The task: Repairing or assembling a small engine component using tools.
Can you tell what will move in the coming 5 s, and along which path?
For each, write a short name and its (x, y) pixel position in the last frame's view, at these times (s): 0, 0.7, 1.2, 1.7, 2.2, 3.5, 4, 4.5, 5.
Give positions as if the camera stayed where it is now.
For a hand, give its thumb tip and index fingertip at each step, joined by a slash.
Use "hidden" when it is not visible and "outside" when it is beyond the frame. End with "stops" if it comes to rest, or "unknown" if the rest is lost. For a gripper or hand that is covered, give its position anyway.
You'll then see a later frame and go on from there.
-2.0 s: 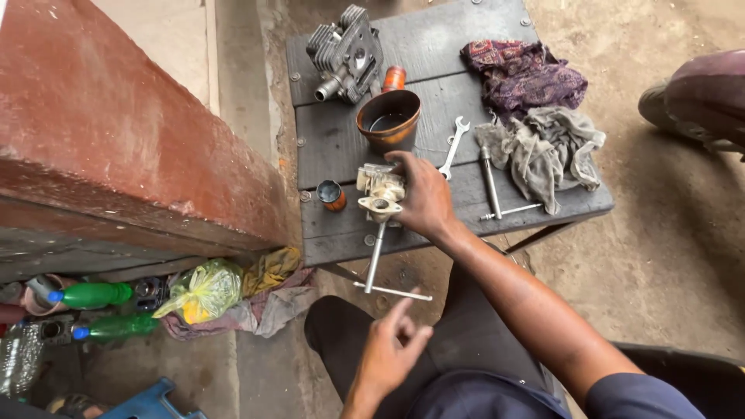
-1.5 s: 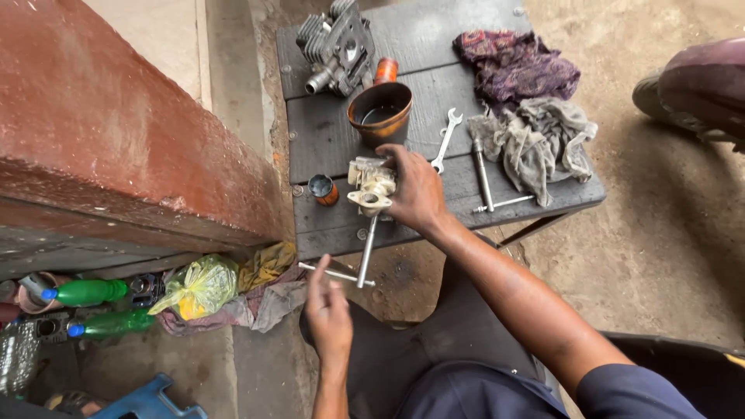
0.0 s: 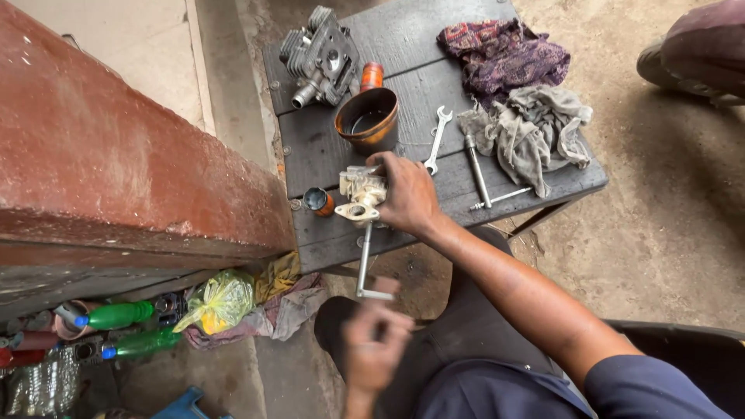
left hand: (412, 324)/(402, 289) (372, 307)/(367, 292) (374, 308)/(370, 296) (372, 307)/(370, 291) (393, 319)/(387, 287) (350, 296)/(332, 271) (410, 322)/(403, 283) (358, 296)/(351, 272) (388, 312)/(381, 288)
right hand: (352, 218)/(373, 164) (349, 214)/(370, 169) (353, 207)/(372, 164) (353, 222)/(357, 149) (357, 211)/(360, 154) (356, 207)/(358, 161) (357, 205)/(368, 170) (354, 201)/(359, 163) (357, 207)/(360, 167)

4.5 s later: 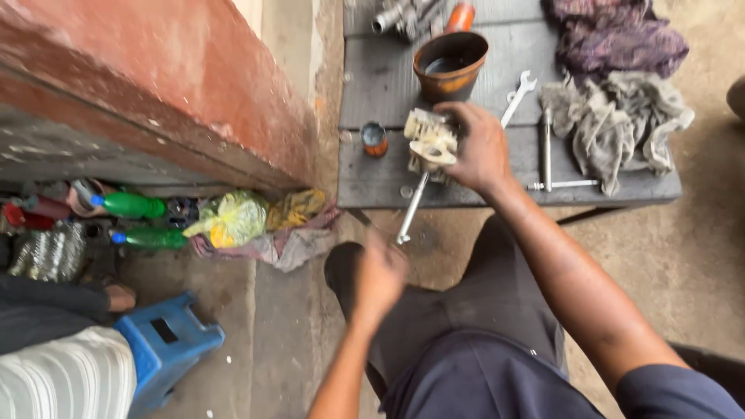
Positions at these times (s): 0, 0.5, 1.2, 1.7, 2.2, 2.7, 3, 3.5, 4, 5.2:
left hand: (396, 249)/(393, 223) (424, 272)/(421, 247) (409, 254)/(404, 232) (414, 257)/(409, 226) (395, 253)/(390, 236) (431, 289)/(433, 252) (406, 270)/(408, 256) (418, 268)/(412, 238) (392, 252)/(381, 228) (442, 286)/(444, 249)
right hand: (421, 150)/(439, 109) (423, 157)/(439, 114) (419, 157)/(436, 114) (422, 162)/(442, 102) stops

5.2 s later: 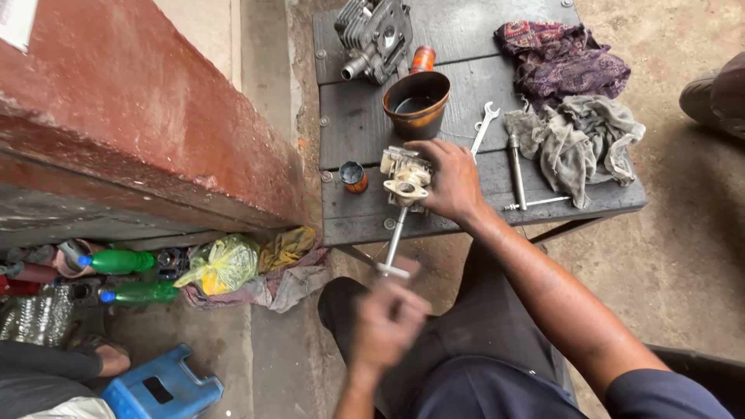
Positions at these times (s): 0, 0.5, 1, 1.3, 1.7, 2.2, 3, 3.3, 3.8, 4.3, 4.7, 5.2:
left hand: (429, 307)/(427, 271) (385, 282)/(381, 256) (417, 297)/(413, 277) (414, 292)/(411, 266) (399, 290)/(391, 255) (393, 283)/(381, 261) (420, 298)/(411, 275) (426, 310)/(415, 270) (379, 275)/(357, 243) (416, 300)/(407, 276) (411, 293)/(404, 270) (373, 277)/(362, 250)
right hand: (396, 193)/(410, 148) (397, 195)/(409, 146) (396, 194)/(410, 136) (396, 198)/(412, 140) (396, 198)/(410, 146) (399, 193)/(411, 142) (394, 196)/(412, 133) (394, 195)/(411, 133) (395, 193)/(409, 135) stops

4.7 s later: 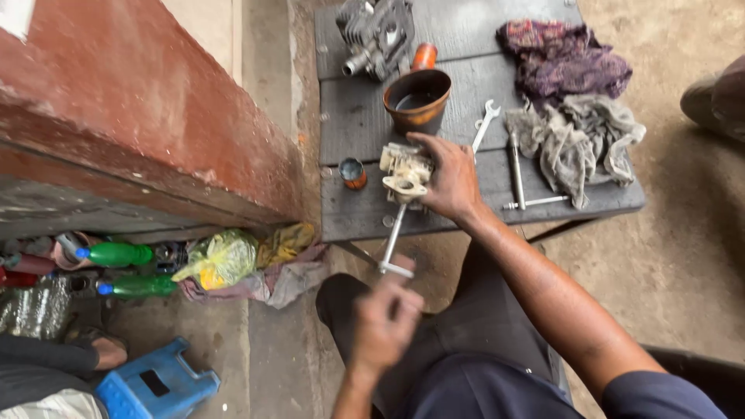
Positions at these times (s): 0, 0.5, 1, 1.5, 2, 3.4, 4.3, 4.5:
left hand: (412, 291)/(406, 268) (374, 274)/(363, 247) (419, 297)/(421, 271) (363, 273)/(353, 245) (397, 290)/(402, 262) (410, 300)/(415, 273) (394, 294)/(382, 256) (414, 304)/(413, 269)

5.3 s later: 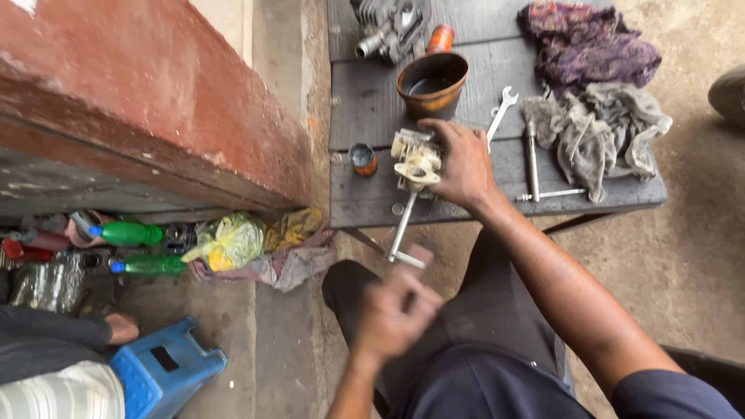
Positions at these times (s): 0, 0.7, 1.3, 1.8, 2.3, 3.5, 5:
left hand: (438, 305)/(434, 259) (434, 301)/(431, 294) (425, 294)/(420, 265) (443, 306)/(441, 270) (378, 257)/(364, 228) (434, 295)/(430, 255) (443, 300)/(439, 262)

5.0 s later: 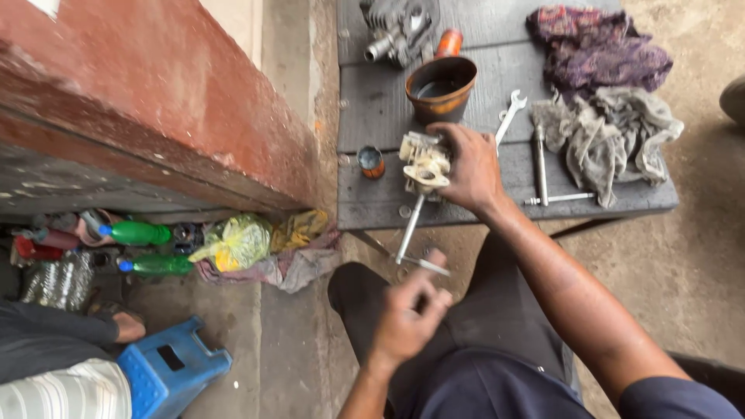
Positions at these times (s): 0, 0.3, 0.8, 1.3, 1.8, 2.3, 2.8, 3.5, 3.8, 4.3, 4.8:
left hand: (447, 303)/(442, 264) (429, 291)/(428, 262) (401, 276)/(394, 241) (388, 265)/(389, 242) (454, 316)/(454, 280) (374, 255)/(367, 231) (431, 292)/(428, 264) (428, 294)/(431, 266) (392, 274)/(394, 256) (440, 298)/(440, 282) (373, 258)/(371, 238)

